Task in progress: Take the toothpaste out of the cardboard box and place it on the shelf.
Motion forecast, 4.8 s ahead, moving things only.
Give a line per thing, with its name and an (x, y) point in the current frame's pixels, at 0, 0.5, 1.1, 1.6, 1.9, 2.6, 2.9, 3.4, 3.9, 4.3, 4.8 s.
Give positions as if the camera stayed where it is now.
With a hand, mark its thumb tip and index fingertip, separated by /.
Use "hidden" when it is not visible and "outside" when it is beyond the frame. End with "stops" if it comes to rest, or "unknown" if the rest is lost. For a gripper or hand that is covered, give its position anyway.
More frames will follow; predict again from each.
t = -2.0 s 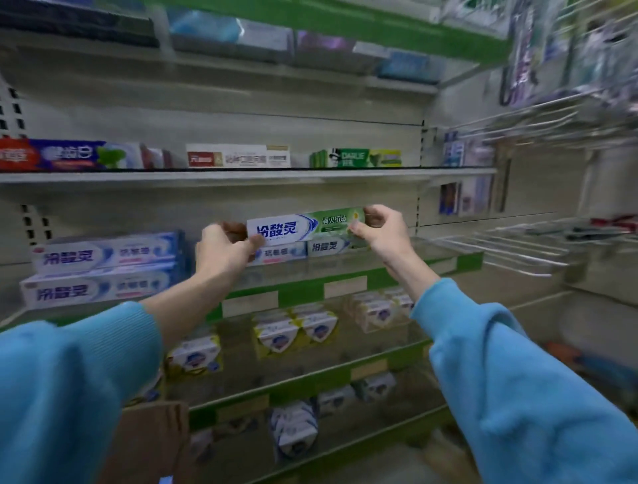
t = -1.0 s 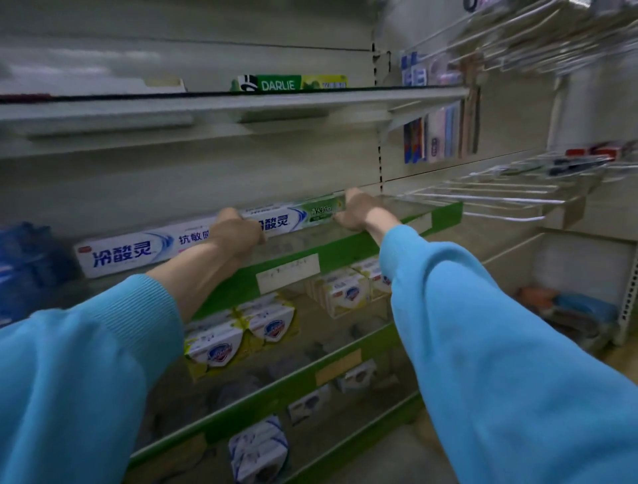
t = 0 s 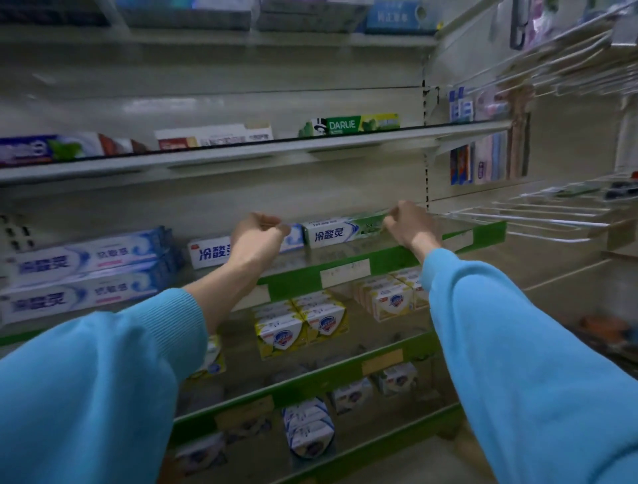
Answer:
green and white toothpaste box: hidden outside outside outside outside outside outside outside outside (187, 230) (340, 225)
left hand: (284, 225)/(280, 219) (113, 254)/(96, 255) outside outside outside outside outside outside outside (119, 242)/(125, 230) (311, 232)/(289, 225)
right hand: (386, 219)/(390, 222) (213, 240)/(211, 241) outside outside outside outside outside outside (47, 277)/(78, 323) (256, 220)/(275, 210) (386, 223)/(395, 223)

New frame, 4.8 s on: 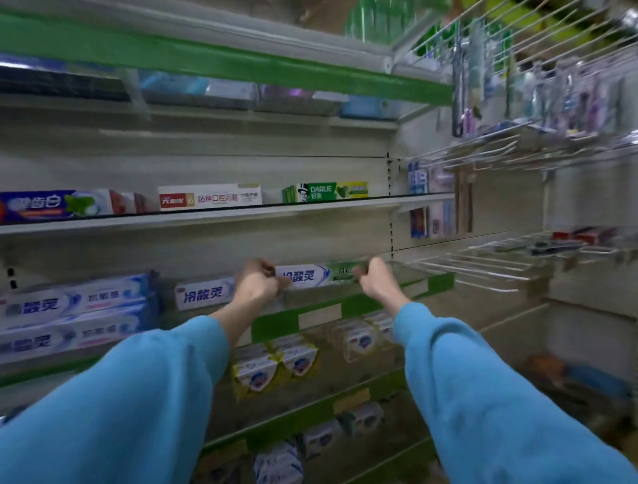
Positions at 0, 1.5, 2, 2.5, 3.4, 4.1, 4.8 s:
left hand: (294, 280)/(275, 273) (286, 284)/(285, 283) (124, 342)/(117, 341) outside outside outside outside
right hand: (358, 273)/(365, 273) (372, 270)/(372, 278) (225, 293)/(232, 296) outside outside outside (53, 360)/(70, 325)

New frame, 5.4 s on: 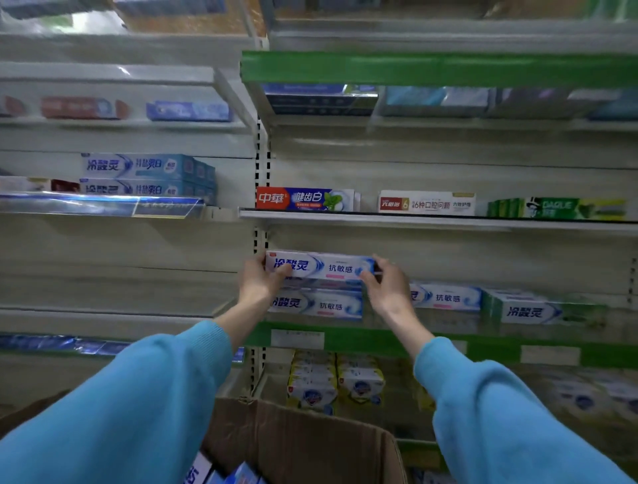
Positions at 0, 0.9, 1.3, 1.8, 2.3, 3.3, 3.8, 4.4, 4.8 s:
green and white toothpaste box: outside outside outside outside outside outside outside (395, 304) (498, 297)
left hand: (291, 264)/(282, 262) (281, 282)/(276, 279) (296, 311)/(275, 292) outside outside outside (316, 392)/(315, 382) (333, 278)/(325, 281) (422, 280)/(409, 286)
right hand: (362, 269)/(373, 255) (348, 287)/(367, 271) (340, 303)/(349, 287) (296, 428)/(297, 432) (283, 449)/(284, 452) (281, 439)/(283, 444) (308, 353)/(306, 356) (451, 317)/(441, 295) (529, 309)/(533, 293)

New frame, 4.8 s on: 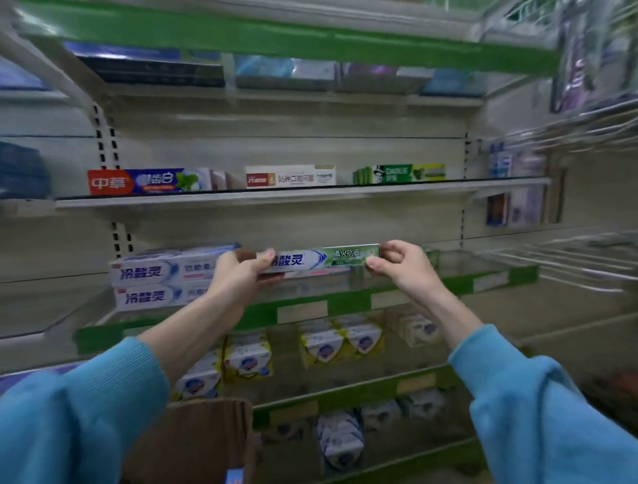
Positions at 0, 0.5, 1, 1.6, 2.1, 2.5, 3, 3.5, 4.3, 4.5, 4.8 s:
green and white toothpaste box: (319, 258) (406, 248) (410, 263) (404, 271) (406, 259) (397, 258) (400, 267) stops
left hand: (274, 252)/(267, 260) (378, 242)/(371, 258) (386, 266)/(365, 276) (382, 279)/(364, 271) (382, 252)/(367, 259) (381, 253)/(369, 256) (374, 270)/(363, 276) (370, 273)/(365, 273) (373, 268)/(371, 264) (344, 268)/(334, 263) (225, 302)/(207, 299)
right hand: (368, 264)/(374, 250) (448, 244)/(448, 247) (450, 257)/(456, 263) (440, 267)/(450, 263) (439, 258)/(447, 253) (434, 245)/(445, 262) (434, 263)/(449, 253) (434, 266)/(449, 255) (433, 263)/(449, 253) (419, 260)/(431, 251) (296, 292)/(298, 288)

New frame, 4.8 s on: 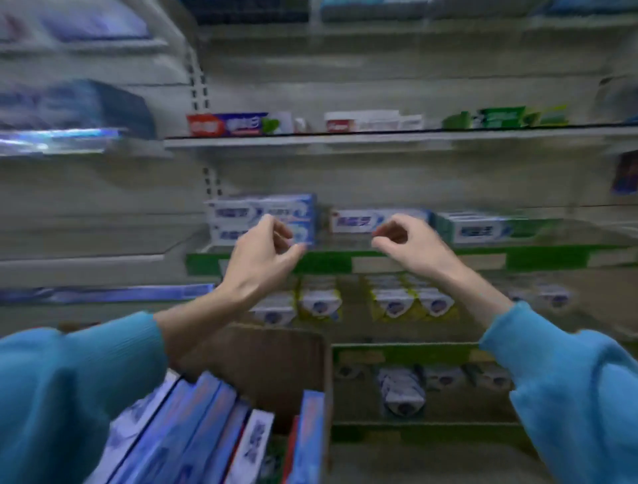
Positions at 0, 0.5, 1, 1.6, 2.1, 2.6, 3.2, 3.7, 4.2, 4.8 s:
green and white toothpaste box: (250, 447) (250, 447) outside (220, 272) (79, 229) (87, 75) outside (503, 145) (518, 172) (498, 179)
left hand: (304, 244)/(288, 240) (254, 408)/(234, 401) (259, 432)/(259, 416) (193, 228)/(191, 235) (52, 230)/(61, 226) (71, 117)/(78, 153) (314, 57)/(297, 73) (446, 181)/(425, 191) (464, 192)/(449, 200) (441, 182)/(431, 183)
right hand: (372, 243)/(374, 239) (228, 355)/(233, 364) (243, 341)/(241, 352) (243, 284)/(252, 264) (172, 201)/(201, 239) (189, 97)/(203, 118) (452, 46)/(454, 69) (556, 172)/(557, 174) (539, 193)/(537, 190) (517, 190)/(513, 186)

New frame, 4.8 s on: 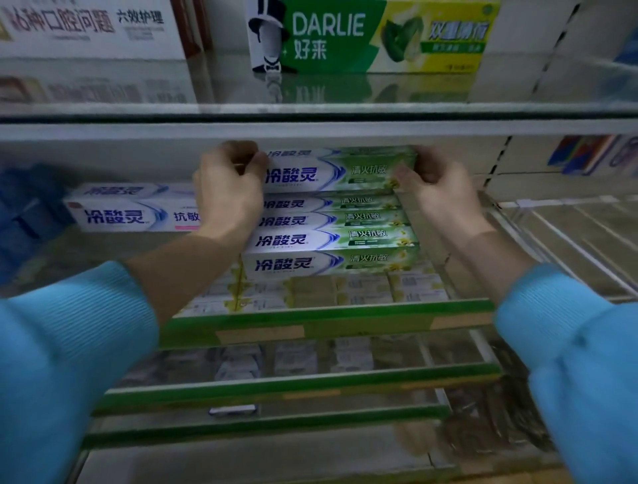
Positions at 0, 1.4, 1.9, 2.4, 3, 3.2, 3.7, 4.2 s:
green and white toothpaste box: (334, 171) (324, 185) stops
left hand: (262, 150)/(256, 145) outside outside outside outside outside outside outside
right hand: (394, 171)/(395, 157) (52, 291)/(52, 289) outside outside outside outside outside (71, 336)/(101, 296)

